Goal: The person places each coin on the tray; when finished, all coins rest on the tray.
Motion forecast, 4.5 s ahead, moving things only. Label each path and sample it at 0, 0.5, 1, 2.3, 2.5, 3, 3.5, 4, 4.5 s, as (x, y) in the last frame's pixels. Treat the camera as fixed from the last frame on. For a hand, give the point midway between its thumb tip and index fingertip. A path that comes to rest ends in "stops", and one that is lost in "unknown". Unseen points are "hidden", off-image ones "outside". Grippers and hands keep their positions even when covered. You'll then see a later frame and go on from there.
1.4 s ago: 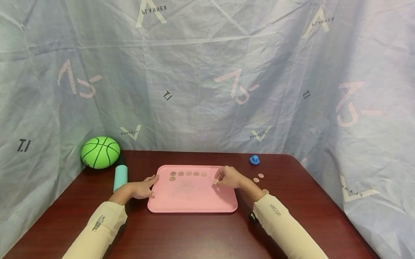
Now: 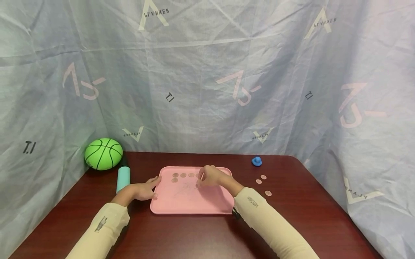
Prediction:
silver coin: (198, 183) (195, 183) (191, 183) (183, 181) stops
right hand: (202, 183) (198, 183) (193, 184) (186, 182) (186, 182) (192, 181) (206, 180) (218, 180) (235, 183)

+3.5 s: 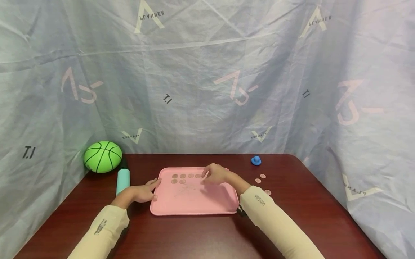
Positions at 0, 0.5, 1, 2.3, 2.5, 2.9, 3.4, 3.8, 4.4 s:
right hand: (205, 180) (217, 180) (234, 182) (268, 193) (268, 193) (269, 194) stops

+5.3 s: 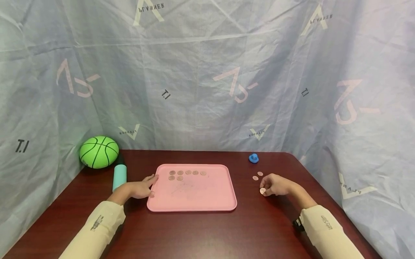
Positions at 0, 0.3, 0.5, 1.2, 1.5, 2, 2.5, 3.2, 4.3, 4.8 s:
silver coin: (263, 191) (261, 192) (261, 192) (248, 190) (238, 187) (225, 186) (211, 187) (203, 184) (193, 182) (189, 180)
right hand: (264, 193) (263, 194) (263, 194) (250, 193) (241, 190) (226, 187) (214, 187) (205, 185) (196, 184) (192, 181)

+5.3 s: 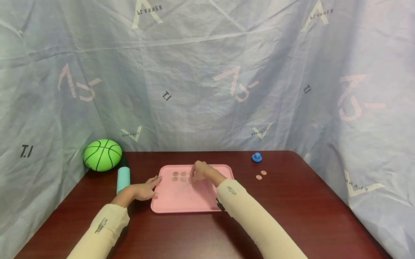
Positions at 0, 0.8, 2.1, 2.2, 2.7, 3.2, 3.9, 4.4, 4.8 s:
right hand: (193, 180) (193, 180) (223, 175) (227, 175) (245, 177) (257, 179) stops

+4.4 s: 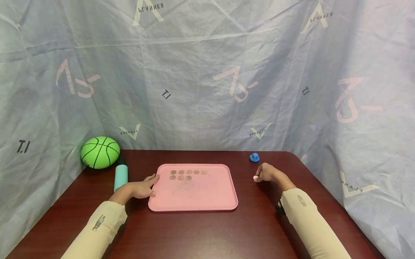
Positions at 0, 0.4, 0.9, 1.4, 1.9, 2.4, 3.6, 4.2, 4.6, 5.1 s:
silver coin: (255, 178) (255, 178) (253, 179) (243, 178) (227, 180) (214, 184) (200, 179) (196, 179) stops
right hand: (258, 179) (257, 179) (255, 181) (244, 180) (229, 181) (217, 185) (202, 181) (200, 180) (209, 177) (229, 176)

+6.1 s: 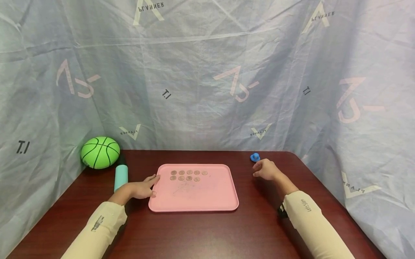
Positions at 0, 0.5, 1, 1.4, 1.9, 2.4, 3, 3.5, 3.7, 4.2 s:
silver coin: (261, 172) (261, 172) (261, 174) (259, 175) (253, 179) (248, 183) stops
right hand: (256, 172) (263, 172) (262, 173) (261, 176) (255, 179) (249, 183) (250, 185) stops

